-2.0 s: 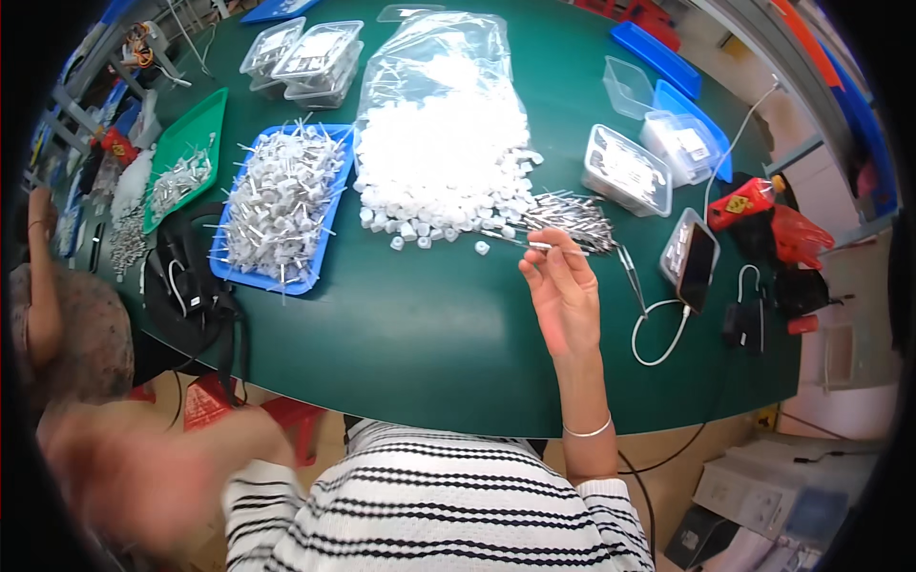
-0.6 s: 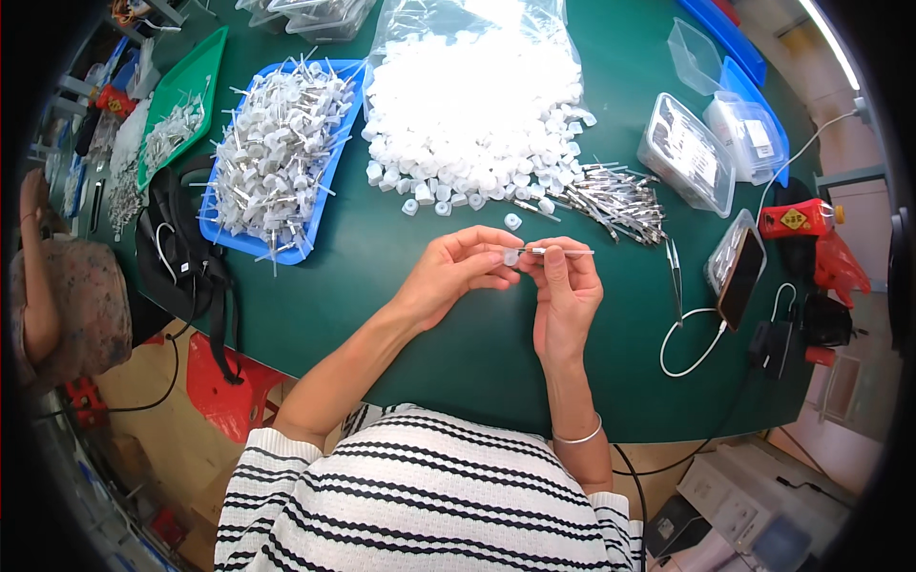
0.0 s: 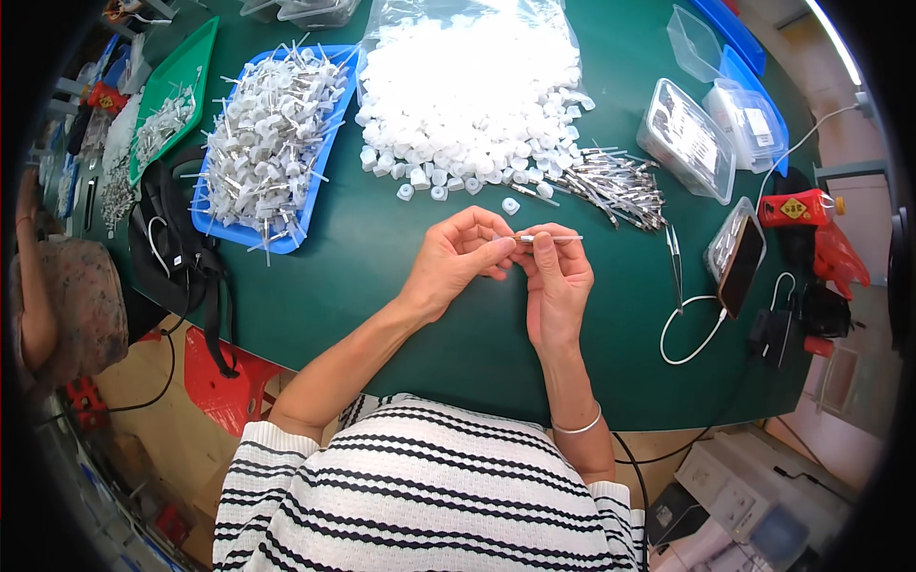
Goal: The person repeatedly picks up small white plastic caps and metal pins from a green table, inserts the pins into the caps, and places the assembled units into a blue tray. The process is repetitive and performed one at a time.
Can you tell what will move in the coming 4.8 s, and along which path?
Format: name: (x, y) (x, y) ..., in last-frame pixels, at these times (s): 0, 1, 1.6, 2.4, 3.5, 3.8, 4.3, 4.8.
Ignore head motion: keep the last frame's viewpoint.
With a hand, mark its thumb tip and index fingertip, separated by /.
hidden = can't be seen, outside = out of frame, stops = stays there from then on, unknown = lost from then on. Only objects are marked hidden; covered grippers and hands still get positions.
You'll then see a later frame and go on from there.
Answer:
left hand: (509, 243)/(507, 235) (492, 231)/(506, 220) stops
right hand: (546, 238)/(538, 230) (541, 238)/(540, 230) (533, 243)/(537, 236) (525, 244)/(531, 238) stops

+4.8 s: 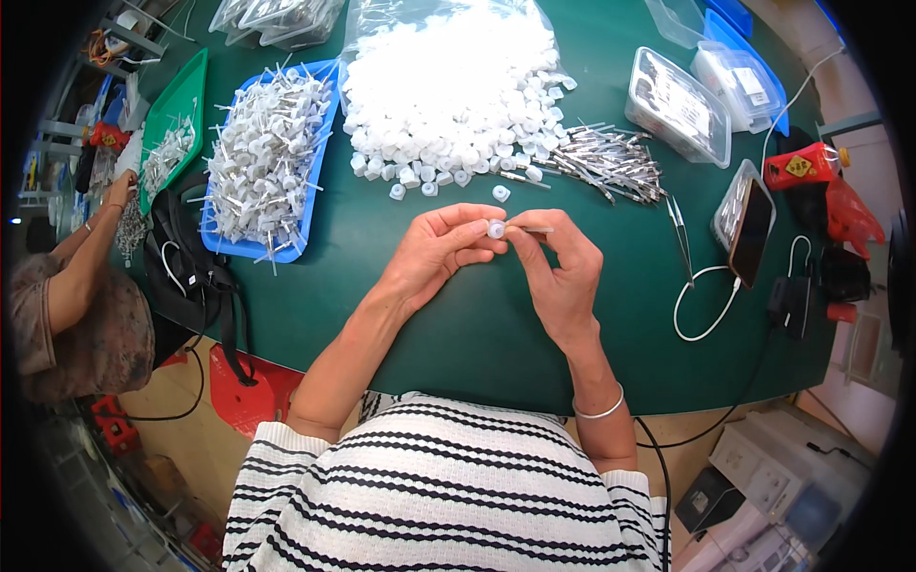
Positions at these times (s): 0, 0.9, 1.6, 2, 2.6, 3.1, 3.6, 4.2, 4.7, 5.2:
small white plastic cap: (495, 229) (491, 230) (492, 230) (494, 229) (494, 227) (496, 240) (502, 241) (518, 258) (516, 270) (511, 280)
thin metal pin: (530, 229) (521, 223) (526, 220) (524, 223) (509, 235) (507, 246) (514, 248) hidden hidden hidden
left hand: (483, 223)/(499, 214) (480, 222)/(499, 214) (483, 222)/(500, 218) (486, 223)/(499, 215) (485, 236)/(493, 212) (484, 246)/(496, 228) (493, 256)/(502, 231) (504, 271)/(514, 243) (498, 274)/(500, 261) (503, 275)/(495, 269)
right hand: (511, 231)/(516, 224) (507, 230)/(516, 224) (509, 229)/(517, 228) (508, 230)/(508, 224) (513, 243)/(514, 239) (509, 250)/(512, 250) (510, 251)/(511, 248) (520, 257)/(507, 252) (520, 269)/(502, 268) (514, 279)/(503, 284)

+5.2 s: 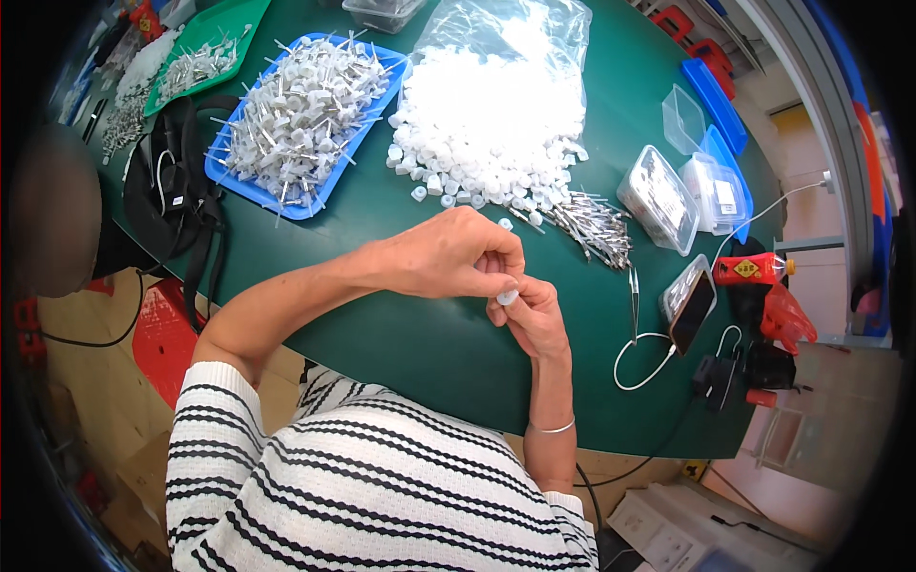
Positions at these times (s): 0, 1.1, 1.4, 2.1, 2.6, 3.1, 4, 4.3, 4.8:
small white plastic cap: (507, 296) (305, 78) hidden hidden hidden hidden hidden hidden hidden
small white plastic cap: (505, 223) (505, 223) (505, 223) (501, 228) (500, 260) (496, 258) stops
thin metal pin: hidden hidden hidden (590, 264) (544, 256) (545, 261) (534, 267) stops
left hand: (509, 288)/(500, 282) (301, 82)/(300, 82) (293, 92)/(293, 85) (493, 233)/(501, 222) (493, 257)/(505, 249) (485, 250)/(497, 245) stops
right hand: (505, 297)/(493, 300) (595, 263)/(604, 257) (593, 255)/(597, 254) (577, 279)/(576, 259) (533, 264)/(539, 253) (528, 265)/(539, 255) (515, 267)/(525, 262) stops

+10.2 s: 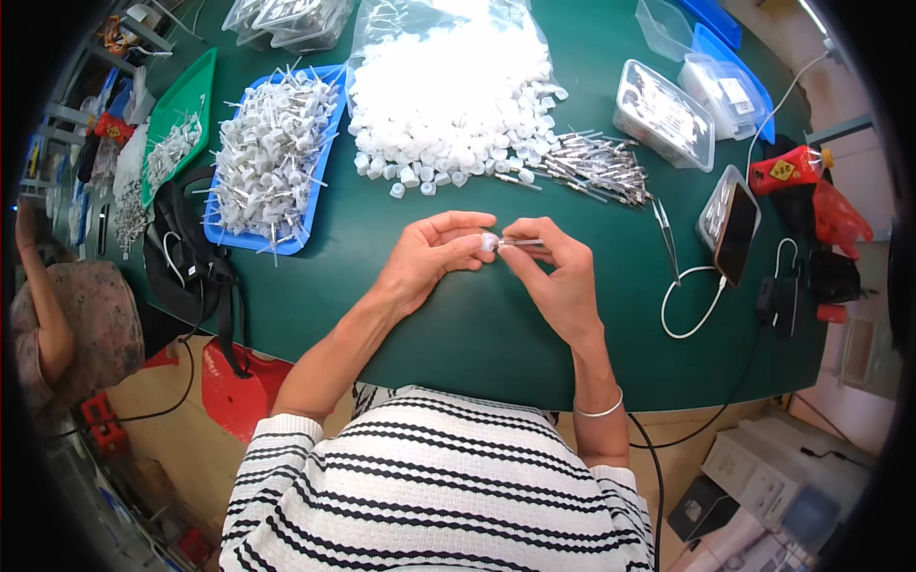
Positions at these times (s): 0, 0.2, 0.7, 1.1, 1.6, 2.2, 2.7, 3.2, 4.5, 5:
small white plastic cap: (488, 242) (489, 238) (489, 236) (490, 239) (490, 242) (500, 247) (504, 262) (495, 282) hidden hidden
thin metal pin: (521, 243) (518, 240) (504, 243) (498, 245) (499, 248) hidden hidden hidden hidden hidden
thin metal pin: hidden hidden hidden hidden hidden hidden hidden hidden (569, 205) (593, 202)
left hand: (479, 237)/(489, 226) (481, 242)/(487, 225) (481, 247)/(486, 221) (480, 247)/(487, 227) (482, 254)/(485, 232) (496, 262)/(500, 240) (487, 261)/(491, 248) (495, 274)/(492, 271) (247, 196)/(246, 186) (496, 185)/(518, 176)
right hand: (507, 248)/(509, 237) (508, 247)/(505, 240) (506, 247)/(508, 252) (503, 249)/(509, 252) (499, 249)/(503, 252) (511, 250)/(503, 254) (509, 260)/(495, 263) (503, 279)/(492, 290) (576, 215)/(574, 200) (604, 203)/(593, 192)

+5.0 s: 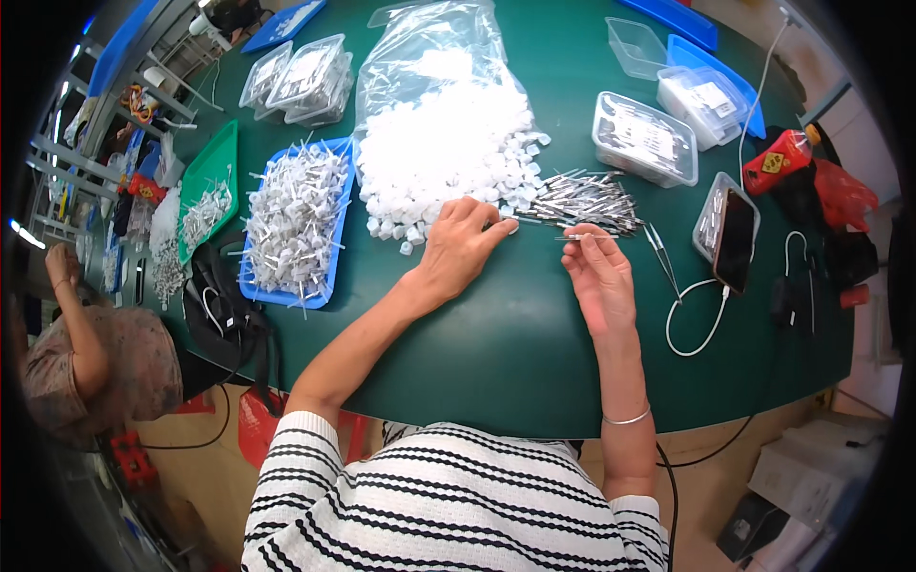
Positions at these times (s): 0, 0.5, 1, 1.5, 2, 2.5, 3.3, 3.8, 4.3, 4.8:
small white plastic cap: (511, 225) (506, 271) (505, 275) stops
thin metal pin: (580, 237) (559, 251) (544, 260) (549, 262) (545, 267) (542, 269) (537, 273) (541, 271) (533, 274) (533, 272)
left hand: (492, 234)/(509, 224) (501, 270)/(501, 270) (495, 273)/(506, 265) (495, 271)/(507, 263) (496, 271)/(507, 264) (498, 271)/(508, 265) stops
right hand: (589, 237)/(579, 228) (560, 252)/(552, 245) (537, 264)/(534, 254) (539, 262)/(542, 259) (523, 267)/(531, 266) (517, 270)/(529, 271) stops

